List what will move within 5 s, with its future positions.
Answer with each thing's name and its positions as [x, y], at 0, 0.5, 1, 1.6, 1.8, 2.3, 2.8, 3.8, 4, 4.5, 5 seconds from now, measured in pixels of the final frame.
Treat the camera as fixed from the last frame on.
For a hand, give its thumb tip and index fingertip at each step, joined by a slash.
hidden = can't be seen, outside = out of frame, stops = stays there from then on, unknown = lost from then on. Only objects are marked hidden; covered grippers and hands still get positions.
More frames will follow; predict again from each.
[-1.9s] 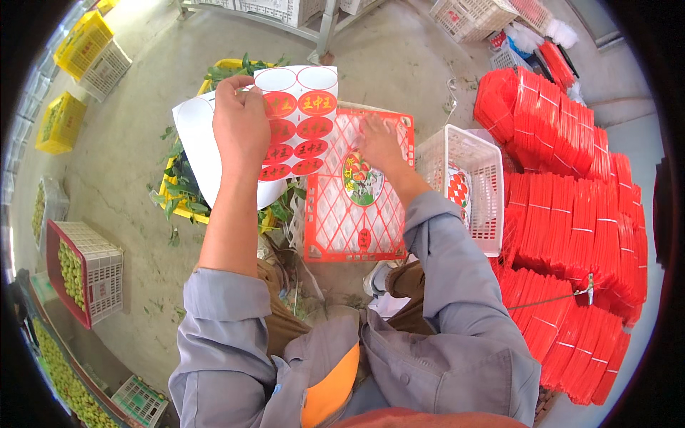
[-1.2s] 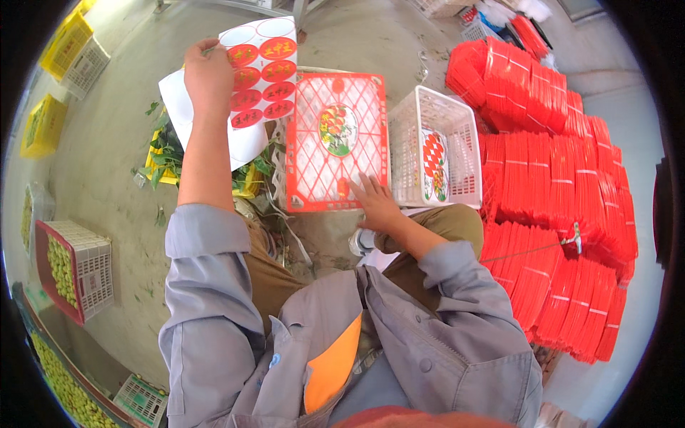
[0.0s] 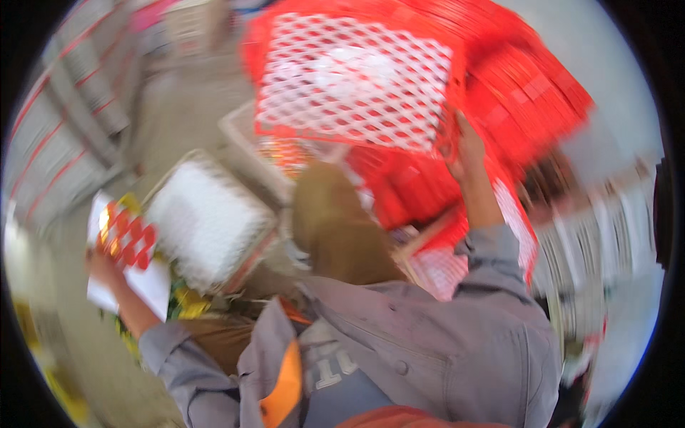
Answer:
sheet of small red oval stickers: [123, 235] [144, 212] [140, 223] [118, 235] [115, 239] [126, 236] [132, 224] [108, 231] [100, 240] [100, 249] [111, 237]
red lattice crate lid with foam net: [355, 80] [526, 205] [476, 184] stops
red lattice crate lid: hidden [376, 156] [376, 156] [376, 156] [372, 153] [367, 149] [358, 141] [274, 94] [179, 159] [192, 221] [197, 221]
small red oval sticker: hidden hidden hidden hidden hidden hidden hidden [97, 213] [86, 222] [85, 230] [100, 218]
left hand: [95, 245]/[93, 242] [117, 212]/[115, 203] [116, 225]/[111, 218] [107, 242]/[97, 235] [102, 243]/[95, 237] [112, 235]/[105, 228] [118, 224]/[112, 216] [97, 240]/[90, 233] [90, 249]/[83, 243] [89, 255]/[81, 249] [102, 243]/[92, 234]
right hand: [462, 116]/[447, 108] [561, 258]/[556, 253] [529, 185]/[526, 182] [293, 151]/[293, 149] [311, 148]/[316, 148] [394, 173]/[401, 167] [390, 158]/[392, 150] [293, 103]/[286, 98] [221, 221]/[218, 219] [236, 274]/[235, 272] [222, 259]/[208, 255]

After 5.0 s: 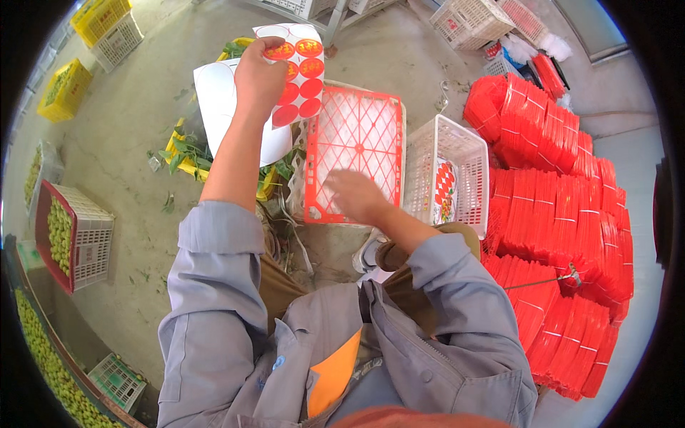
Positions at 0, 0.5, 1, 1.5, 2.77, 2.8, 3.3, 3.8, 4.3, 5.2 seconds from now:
sheet of small red oval stickers: [294, 73] [346, 93] [376, 115] [386, 127] [351, 106] [351, 105] [357, 103] [383, 117] stops
small red oval sticker: hidden [335, 66] [389, 106] [400, 120] [358, 200] stops
small red oval sticker: [308, 48] [363, 74] hidden hidden [367, 80] [366, 81] [372, 84] [398, 106] [393, 112] [391, 116]
left hand: [282, 65]/[280, 46] [336, 82]/[322, 50] [371, 122]/[373, 116] [378, 137]/[388, 133] [336, 87]/[337, 79] [335, 86]/[336, 78] [340, 91]/[341, 83] [365, 114]/[370, 103] [379, 126]/[381, 122] [373, 130]/[380, 121]
right hand: [336, 199]/[329, 182] [370, 172]/[370, 149] [384, 123]/[392, 105] [395, 137]/[399, 122] [365, 212]/[365, 206] [365, 212]/[364, 206] [361, 213]/[358, 204] [420, 125]/[424, 117] [399, 125]/[406, 111] [397, 127]/[397, 119]

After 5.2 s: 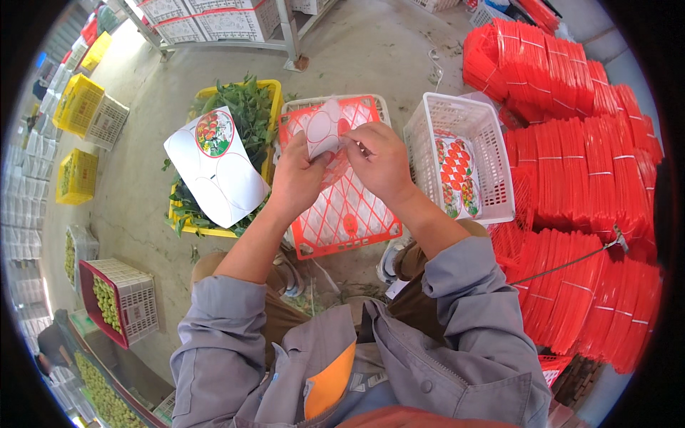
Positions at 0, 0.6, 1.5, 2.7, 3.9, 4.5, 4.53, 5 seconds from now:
sheet of small red oval stickers: [329, 139] [245, 119] [255, 117] [175, 154] [230, 227] hidden hidden hidden
large white label backing sheet: [215, 168] [215, 168] [215, 168] [215, 168] [229, 176] [255, 151] [257, 152] [266, 171]
large oval fruit label: [214, 134] [214, 134] [214, 134] [214, 134] [200, 129] [260, 117] [263, 120] [263, 130]
small red oval sticker: [344, 128] [340, 102] [332, 118] [323, 122] hidden hidden hidden hidden
left hand: [326, 153]/[332, 140] [239, 117]/[237, 109] [248, 117]/[243, 107] [163, 153]/[161, 137] [210, 169]/[211, 162] [271, 176]/[270, 172] [275, 176]/[273, 173] [276, 185]/[274, 180]
right hand: [350, 141]/[346, 134] [352, 106]/[351, 102] [339, 130]/[337, 124] [286, 166]/[293, 148] [288, 163]/[279, 134] [289, 156]/[275, 142] [291, 155]/[277, 142] [287, 172]/[266, 157]

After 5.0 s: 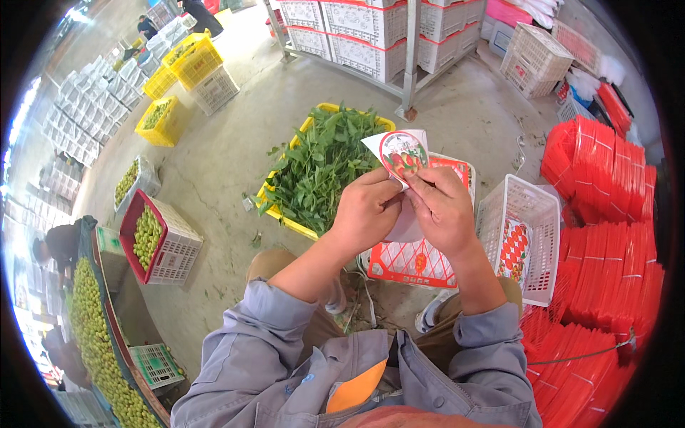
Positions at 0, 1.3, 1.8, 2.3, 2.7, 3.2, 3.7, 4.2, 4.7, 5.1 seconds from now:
large white label backing sheet: [402, 184] [407, 196] [402, 212] [404, 217] [401, 219] [402, 218] [402, 219] [401, 224] [386, 211] [388, 233]
large oval fruit label: [404, 156] [413, 159] [407, 165] [407, 165] [390, 173] [396, 173] [393, 172] [393, 176] [405, 181] [415, 215]
left hand: [400, 199]/[401, 194] [399, 196]/[403, 187] [400, 195]/[404, 186] [396, 186]/[398, 175] [394, 197]/[398, 189] [393, 198]/[398, 191] [397, 196]/[398, 190] [396, 201]/[395, 195] [369, 184]/[376, 169] [380, 208]/[394, 191]
right hand: [413, 192]/[407, 174] [418, 189]/[419, 174] [416, 191]/[415, 178] [413, 189]/[414, 171] [412, 202]/[409, 184] [416, 199]/[415, 188] [408, 199]/[411, 193] [414, 202]/[417, 200] [439, 194]/[429, 181] [431, 193]/[417, 180]

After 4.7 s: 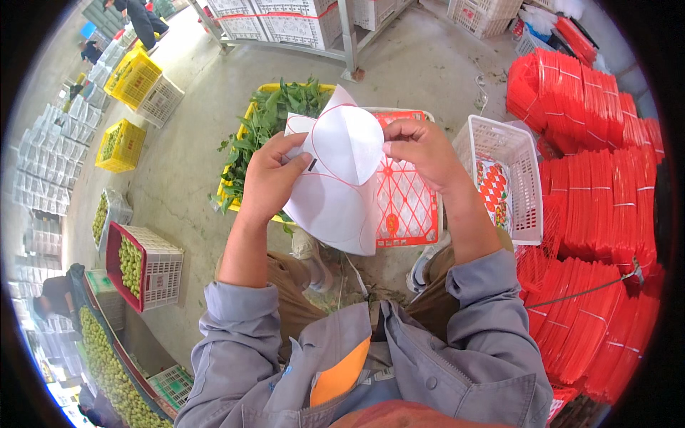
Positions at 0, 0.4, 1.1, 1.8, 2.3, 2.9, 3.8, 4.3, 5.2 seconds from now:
sheet of small red oval stickers: hidden hidden [208, 133] [178, 141] [182, 140] [184, 139] [189, 127] hidden hidden
large white label backing sheet: [332, 182] [333, 206] [297, 158] [245, 162] [246, 163] [249, 162] [262, 142] [261, 136] [374, 75]
red lattice crate lid: [391, 180] [391, 180] [391, 180] [391, 180] [391, 180] [391, 180] [388, 175] [430, 130] outside
large oval fruit label: [349, 144] [364, 179] [424, 162] [395, 170] [389, 170] [389, 170] [386, 166] [482, 294] outside
left hand: [309, 157]/[313, 139] [324, 180]/[336, 158] [219, 152]/[218, 137] [199, 150]/[189, 141] [202, 150]/[194, 142] [206, 149]/[197, 140] [214, 132]/[203, 123] [213, 125]/[203, 118] [363, 75]/[357, 58]
right hand: [388, 150]/[375, 139] [376, 151]/[354, 141] [472, 111]/[469, 99] [398, 142]/[396, 140] [388, 145]/[386, 143] [389, 152]/[385, 136] [403, 233]/[392, 207] [486, 186]/[485, 160] outside

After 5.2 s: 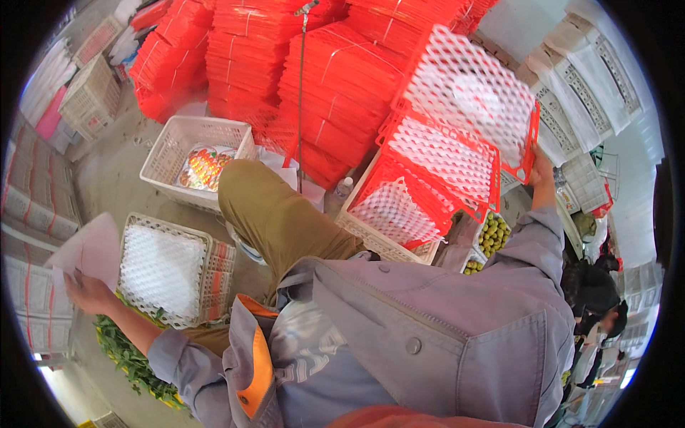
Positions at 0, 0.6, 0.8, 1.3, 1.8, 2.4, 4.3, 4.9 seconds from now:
sheet of small red oval stickers: hidden hidden hidden [116, 298] [122, 313] [124, 318] [110, 344] [108, 341]
large white label backing sheet: [88, 255] [163, 239] [172, 256] [189, 151] [298, 146] [275, 189] hidden hidden
red lattice crate lid: [471, 98] [442, 134] [442, 134] [442, 134] [442, 134] [442, 134] hidden hidden
red lattice crate lid: hidden [231, 136] [231, 136] [231, 136] [231, 136] [231, 120] [123, 321] [133, 305]
left hand: [76, 271]/[68, 270] [107, 284]/[101, 270] [116, 300]/[109, 289] [109, 309]/[103, 303] [109, 321]/[101, 315] [109, 323]/[102, 317] [103, 358]/[96, 357] [102, 351]/[93, 350]
right hand: [531, 143]/[525, 137] [330, 103]/[322, 95] [203, 225]/[197, 222] [244, 120]/[249, 128] [332, 166]/[329, 149] [283, 137]/[284, 125] [196, 308]/[194, 310] [168, 278]/[149, 271]

